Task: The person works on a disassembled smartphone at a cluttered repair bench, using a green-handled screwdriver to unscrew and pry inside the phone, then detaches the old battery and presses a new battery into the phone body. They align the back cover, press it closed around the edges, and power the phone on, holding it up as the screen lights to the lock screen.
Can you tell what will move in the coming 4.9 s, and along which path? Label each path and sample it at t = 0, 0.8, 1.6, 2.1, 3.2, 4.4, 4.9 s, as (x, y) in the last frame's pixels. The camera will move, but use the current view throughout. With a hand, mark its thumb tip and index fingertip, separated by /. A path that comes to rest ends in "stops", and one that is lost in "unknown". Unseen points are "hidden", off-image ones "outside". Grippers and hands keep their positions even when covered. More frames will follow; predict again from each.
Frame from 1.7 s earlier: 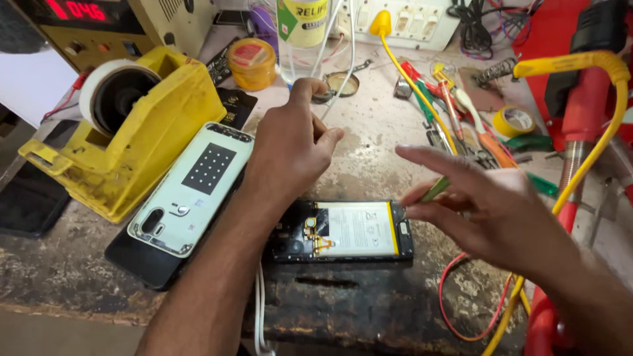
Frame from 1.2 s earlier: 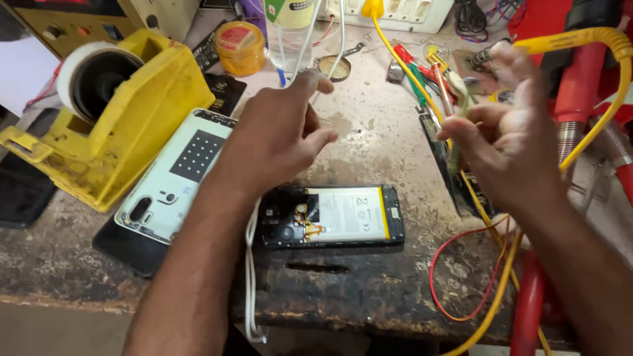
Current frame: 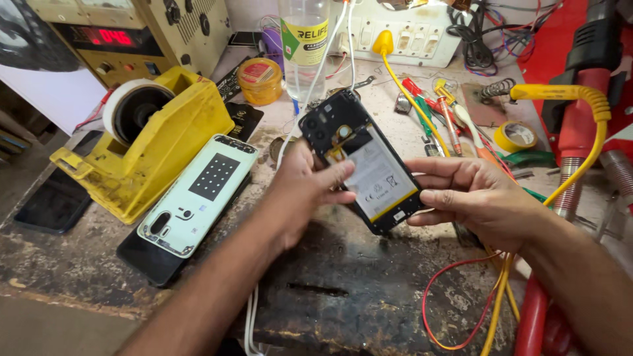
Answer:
black smartphone body with exposed battery: (362, 161) (364, 156) (353, 161) (353, 162) (363, 168) (383, 194) (378, 185)
small lime-green screwdriver: (391, 164) (391, 164) (450, 171) (448, 162) (449, 178) (438, 173) (438, 173)
left hand: (352, 161)/(344, 147) (347, 145)/(352, 136) (351, 137)/(349, 128) (353, 134)/(354, 128) (348, 167)/(361, 142) (377, 161)/(384, 155) (373, 153)/(371, 148)
right hand: (428, 193)/(401, 169) (412, 211)/(418, 162) (475, 187)/(472, 174) (460, 179)/(468, 169) (441, 187)/(443, 165) (406, 241)/(398, 161) (389, 238)/(379, 191)

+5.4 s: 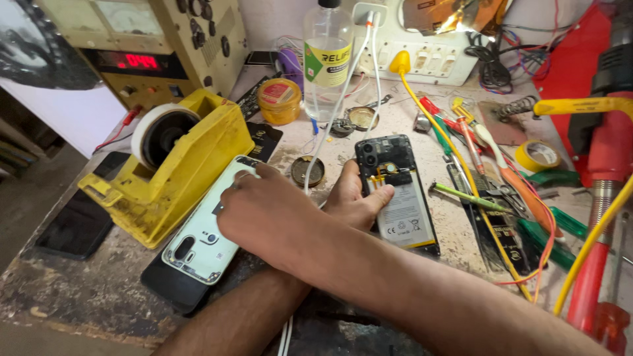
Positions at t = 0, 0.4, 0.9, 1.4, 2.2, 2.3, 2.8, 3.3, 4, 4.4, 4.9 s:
black smartphone body with exposed battery: (398, 198) (404, 218) (384, 204) (377, 230) (389, 235) stops
mint green phone back cover: (212, 220) (357, 138) (505, 144) (482, 145) (317, 168) (320, 165) (316, 153) (365, 196) (345, 192) (297, 149) (282, 141)
white and orange toothbrush: (508, 172) (508, 172) (508, 172) (508, 172) (508, 172) (508, 172) (498, 139) (410, 149) (397, 167) (387, 197) (378, 213)
left hand: (394, 186)/(383, 172) (396, 189)/(401, 173) (374, 188)/(370, 163) (369, 222)/(330, 172) (316, 147)/(321, 119) (310, 145)/(318, 110) (242, 144)/(316, 91) (298, 128)/(392, 127) (318, 122)/(355, 100) (234, 105)/(277, 59) (214, 133)/(258, 65)
right hand: (257, 230)/(253, 227) (404, 149)/(397, 132) (563, 115)/(469, 111) (538, 155)/(455, 119) (552, 116)/(523, 110) (544, 136)/(521, 127) (519, 146)/(523, 139) (436, 173)/(416, 137) (428, 198)/(414, 176) (412, 216)/(395, 201) (400, 232)/(385, 216)

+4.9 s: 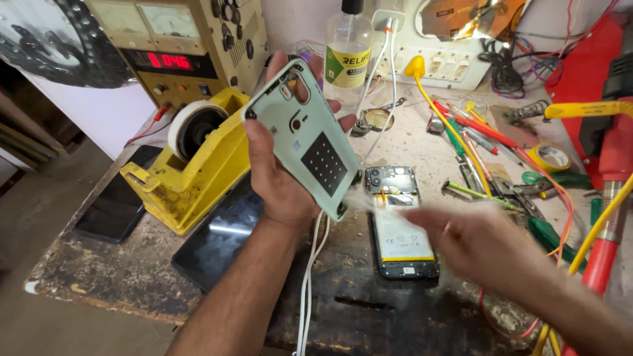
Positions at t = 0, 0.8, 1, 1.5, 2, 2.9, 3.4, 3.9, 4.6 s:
mint green phone back cover: (304, 138) (318, 146) (316, 144) (329, 156) (314, 147) (304, 145) (281, 135) (309, 145) (358, 182)
white and orange toothbrush: (391, 211) (383, 236) (407, 190) (374, 224) (386, 196) (368, 218) (370, 218) (391, 181) (440, 149)
left hand: (244, 128)/(283, 66) (265, 148)/(298, 67) (260, 152)/(308, 70) (250, 123)/(291, 62) (226, 125)/(271, 70) (230, 129)/(276, 88) (227, 142)/(274, 82) (303, 191)/(329, 84) (365, 238)/(385, 115)
right hand: (412, 230)/(397, 214) (417, 248)/(405, 241) (437, 209)/(421, 195) (411, 229)/(394, 216) (422, 219)/(404, 199) (399, 244)/(373, 196) (422, 240)/(376, 206) (428, 222)/(393, 176) (471, 192)/(437, 150)

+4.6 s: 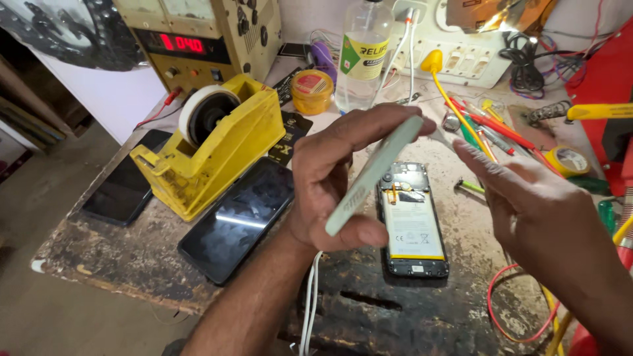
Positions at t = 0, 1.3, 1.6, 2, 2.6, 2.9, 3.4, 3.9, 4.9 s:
mint green phone back cover: (374, 175) (328, 144) (326, 144) (334, 146) (315, 132) (335, 137) (382, 178) (380, 189) (380, 190)
white and orange toothbrush: (455, 146) (429, 172) (425, 172) (421, 172) (408, 176) (369, 208) (405, 200) (441, 135) (473, 168)
left hand: (381, 232)/(403, 107) (281, 115)/(322, 101) (275, 111)/(325, 98) (275, 109)/(328, 100) (225, 114)/(296, 73) (255, 133)/(293, 65) (361, 166)/(389, 95) (389, 137)/(411, 102) (421, 177)/(360, 119)
right hand: (484, 192)/(452, 148) (437, 215)/(426, 175) (455, 200)/(443, 157) (439, 225)/(427, 181) (427, 222)/(400, 177) (396, 247)/(370, 200) (424, 237)/(396, 184) (463, 186)/(443, 135) (459, 204)/(455, 169)

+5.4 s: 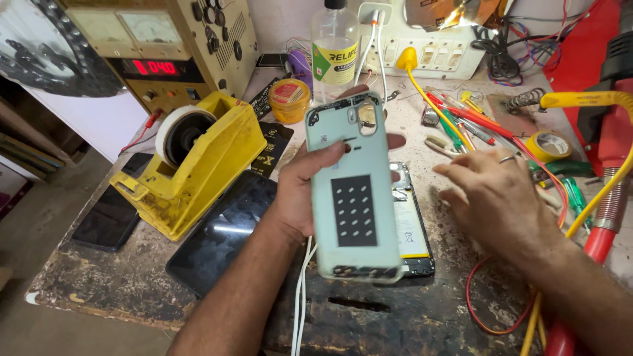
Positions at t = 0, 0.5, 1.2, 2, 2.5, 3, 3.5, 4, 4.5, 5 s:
black smartphone body with exposed battery: (408, 222) (400, 220) (427, 210) (428, 210) (421, 208) (416, 192) (390, 165) (381, 172) (377, 174) (401, 157)
mint green phone back cover: (353, 188) (341, 210) (352, 214) (415, 216) (420, 210) (415, 193) (388, 166) (380, 173) (375, 176) (398, 163)
white and orange toothbrush: (458, 158) (490, 170) stops
left hand: (337, 145)/(365, 98) (352, 169)/(359, 156) (351, 175)/(355, 167) (405, 179)/(392, 146) (378, 164)/(379, 163) (386, 176)/(391, 166) (360, 154)/(362, 144) (362, 147)/(360, 138) (344, 133)/(343, 129) (336, 132)/(352, 124)
right hand: (442, 196)/(438, 169) (390, 253)/(417, 159) (424, 204)/(413, 180) (425, 195)/(415, 157) (426, 202)/(405, 162) (429, 184)/(411, 165) (425, 193)/(404, 183) (414, 208)/(395, 205) (412, 211)/(394, 206) (427, 192)/(434, 168)

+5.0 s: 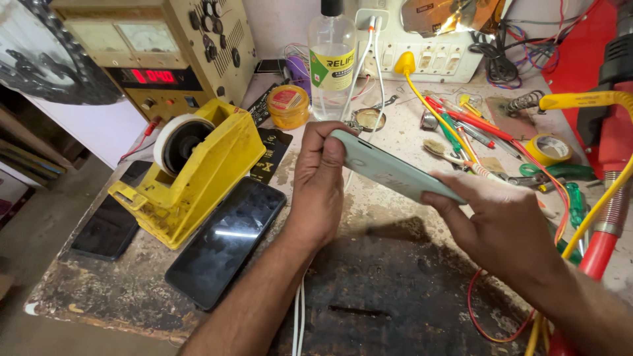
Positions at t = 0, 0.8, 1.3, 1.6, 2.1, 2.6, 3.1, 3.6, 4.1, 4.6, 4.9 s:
black smartphone body with exposed battery: (400, 164) (412, 178) (425, 171) (425, 178) (422, 197) (391, 183) (418, 191) (413, 181) (400, 172) (391, 166) (388, 157)
mint green phone back cover: (398, 168) (412, 181) (425, 175) (425, 180) (422, 198) (391, 185) (418, 193) (413, 186) (400, 176) (391, 168) (388, 157)
left hand: (335, 137)/(350, 129) (402, 199)/(376, 168) (396, 178)/(378, 157) (397, 183)/(391, 164) (418, 203)/(410, 182) (378, 178)/(376, 170) (394, 186)/(385, 174) (392, 193)/(361, 167) (370, 182)/(338, 162) (356, 170)/(325, 151) (342, 137)/(326, 121)
right hand: (427, 197)/(434, 172) (438, 196)/(442, 170) (481, 181)/(472, 160) (457, 188)/(461, 158) (443, 203)/(450, 173) (425, 217)/(440, 178) (420, 213)/(440, 177) (430, 204)/(446, 176) (441, 199)/(455, 174) (458, 187)/(456, 162) (455, 173)/(437, 158)

